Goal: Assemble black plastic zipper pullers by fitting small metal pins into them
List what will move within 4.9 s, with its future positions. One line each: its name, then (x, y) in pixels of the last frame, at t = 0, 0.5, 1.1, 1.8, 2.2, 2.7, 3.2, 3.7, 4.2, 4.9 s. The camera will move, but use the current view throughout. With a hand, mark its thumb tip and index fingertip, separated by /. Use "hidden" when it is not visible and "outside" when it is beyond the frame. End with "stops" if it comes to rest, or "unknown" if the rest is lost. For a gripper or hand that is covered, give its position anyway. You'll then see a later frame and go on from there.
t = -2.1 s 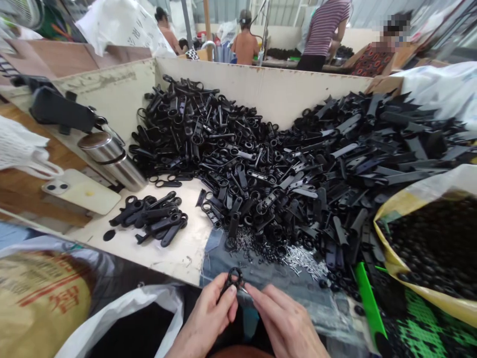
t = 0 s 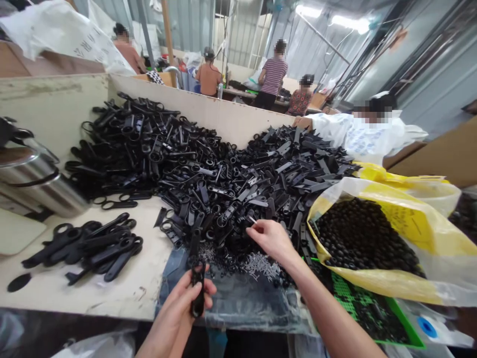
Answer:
black plastic zipper puller with ring end: (198, 291) (202, 293) (184, 285) (193, 288) (193, 284) (199, 308) (94, 252) (112, 255) stops
black plastic zipper puller with ring end: (171, 232) (171, 232) (171, 232) (171, 232) (171, 232) (171, 232) (171, 232) (171, 231) (176, 314) (202, 329)
flat black plastic cover piece: hidden (215, 322) (198, 280) (195, 297) (193, 293) (191, 319) hidden hidden hidden hidden
thin metal pick tool: (252, 220) (219, 299) (222, 297) (226, 294) hidden hidden hidden (178, 240) hidden hidden
left hand: (205, 277)/(209, 267) (209, 290)/(209, 274) (191, 275)/(190, 264) (191, 282)/(198, 269) (197, 285)/(202, 276) (201, 328)/(208, 303) (98, 268)/(104, 256) (125, 266)/(132, 258) (190, 289)/(193, 284) (207, 298)/(218, 296)
right hand: (251, 228)/(254, 237) (224, 298)/(232, 316) (206, 293)/(204, 278) (206, 304)/(202, 293) (201, 302)/(202, 286) (191, 296)/(194, 303) (176, 262)/(176, 247) (183, 240)/(183, 251) (240, 278)/(235, 281) (225, 303)/(214, 294)

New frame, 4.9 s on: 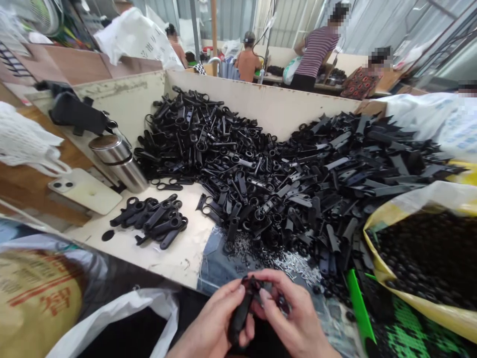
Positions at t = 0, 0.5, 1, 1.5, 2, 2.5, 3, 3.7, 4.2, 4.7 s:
black plastic zipper puller with ring end: (241, 309) (240, 314) (243, 307) (247, 312) (236, 305) (232, 303) (231, 308) (237, 282) (245, 278) (228, 283)
left hand: (248, 283)/(255, 284) (247, 296)/(256, 296) (251, 317)/(260, 312) (251, 316)/(262, 322) (239, 318)/(240, 300) (243, 311)/(240, 303) (241, 309)/(237, 298) (249, 283)/(245, 287) (248, 280)/(250, 283) (248, 276)/(243, 283)
right hand: (264, 292)/(253, 281) (260, 295)/(247, 288) (262, 299)/(245, 292) (257, 307)/(256, 275) (243, 290)/(239, 288) (241, 284)/(233, 285) (239, 297)/(231, 286) (259, 260)/(254, 265) (262, 261)/(257, 266) (255, 284)/(249, 289)

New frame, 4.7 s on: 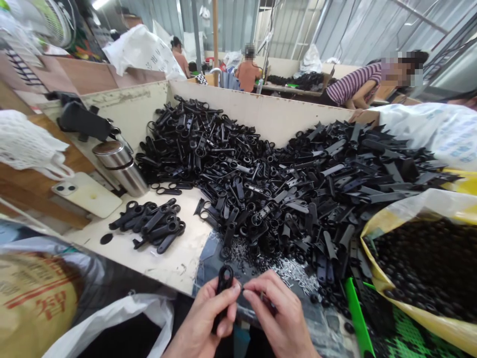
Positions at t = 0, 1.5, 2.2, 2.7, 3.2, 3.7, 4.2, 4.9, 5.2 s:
black plastic zipper puller with ring end: (223, 288) (229, 307) (227, 304) (230, 304) (230, 303) (230, 298) (230, 298) (226, 293) (225, 291)
thin metal pick tool: hidden hidden hidden (248, 304) (245, 303) (243, 302) (241, 301) (237, 307) (240, 292)
left hand: (243, 281)/(238, 289) (242, 312)/(239, 324) (244, 303)/(237, 309) (245, 329)/(245, 309) (236, 327)/(236, 285) (237, 321)/(234, 286) (236, 316)/(236, 288) (232, 293)/(236, 300) (231, 290)/(234, 291)
right hand: (249, 289)/(244, 294) (250, 313)/(245, 321) (249, 311)/(244, 308) (252, 305)/(248, 305) (240, 299)/(235, 301) (239, 296)/(238, 311) (237, 299)/(236, 309) (239, 303)/(227, 307) (259, 308)/(240, 288)

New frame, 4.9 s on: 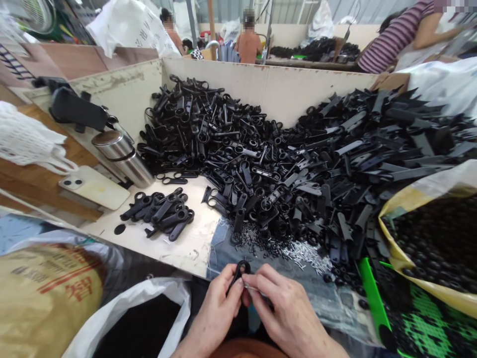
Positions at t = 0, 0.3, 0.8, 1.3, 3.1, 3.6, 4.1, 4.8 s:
black plastic zipper puller with ring end: (238, 275) (238, 274) (239, 274) (239, 274) (241, 272) (223, 265) (241, 260) (230, 265)
thin metal pick tool: (251, 288) (253, 275) (247, 280) (246, 278) (245, 275) (334, 245) (300, 191) hidden
left hand: (245, 275)/(249, 281) (244, 272)/(246, 273) (243, 274)/(246, 274) (243, 275)/(247, 280) (249, 273)/(246, 275) (232, 257)/(230, 262) (252, 259)/(243, 247) (239, 265)/(236, 244)
right hand: (253, 285)/(241, 288) (274, 289)/(253, 271) (261, 286)/(245, 279) (264, 286)/(248, 275) (261, 288)/(247, 272) (336, 250)/(324, 239) (299, 204)/(300, 197) (247, 266)/(241, 252)

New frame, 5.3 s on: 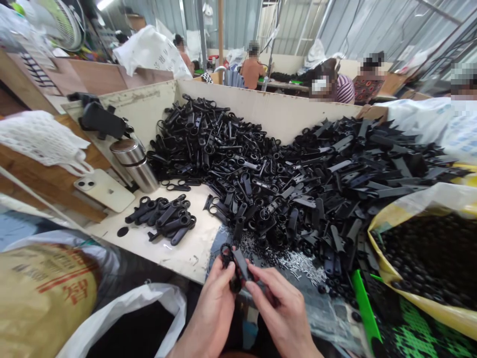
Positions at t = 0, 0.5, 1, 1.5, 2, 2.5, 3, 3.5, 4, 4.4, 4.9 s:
black plastic zipper puller with ring end: (230, 265) (236, 265) (236, 266) (250, 294) (240, 277) (228, 268) (159, 211) (170, 205) hidden hidden hidden
black plastic zipper puller with ring end: (219, 215) (219, 215) (219, 215) (219, 215) (219, 215) (219, 215) (219, 215) hidden hidden hidden (201, 209)
flat black plastic cover piece: (241, 265) (241, 276) (238, 275) (246, 305) (232, 283) hidden hidden hidden hidden hidden hidden
thin metal pick tool: hidden (258, 298) hidden hidden hidden hidden (215, 214) (259, 208) (309, 202) (290, 219) (269, 239)
left hand: (236, 258)/(236, 250) (238, 260)/(242, 254) (243, 266)/(246, 261) (251, 321)/(241, 282) (240, 287)/(245, 281) (228, 276)/(233, 280) (158, 215)/(157, 209) (173, 216)/(171, 203) (213, 209)/(215, 209) (213, 203)/(214, 205) (196, 193)/(194, 193)
right hand: (251, 283)/(244, 268) (251, 295)/(242, 279) (248, 294)/(241, 280) (244, 299)/(241, 294) (240, 277)/(241, 274) (230, 259)/(231, 260) (216, 220)/(212, 221) (201, 192)/(203, 186) (312, 205)/(309, 203) (290, 241)/(281, 240) (266, 244)/(268, 239)

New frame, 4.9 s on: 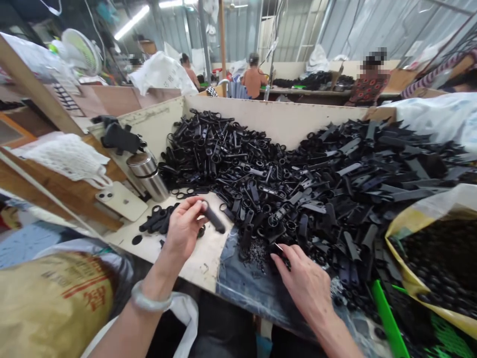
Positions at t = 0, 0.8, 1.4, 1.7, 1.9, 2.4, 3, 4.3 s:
black plastic zipper puller with ring end: (211, 217) (208, 270) (211, 276) (213, 279) (214, 282) (236, 344) (250, 331) (261, 329)
thin metal pick tool: (279, 247) (207, 222) (257, 242) (293, 256) (285, 253) (280, 275) (271, 317) hidden
left hand: (205, 202)/(204, 201) (216, 262)/(215, 258) (227, 254)/(235, 242) (232, 250)/(232, 235) (225, 260)/(221, 251) (245, 309)/(255, 307) (258, 324)/(269, 309) (267, 334)/(262, 308)
right hand: (277, 252)/(278, 247) (209, 227)/(211, 220) (269, 277)/(265, 281) (288, 260)/(285, 257) (279, 257)/(282, 256) (287, 270)/(289, 271) (265, 314)/(260, 304) (278, 341)/(260, 312)

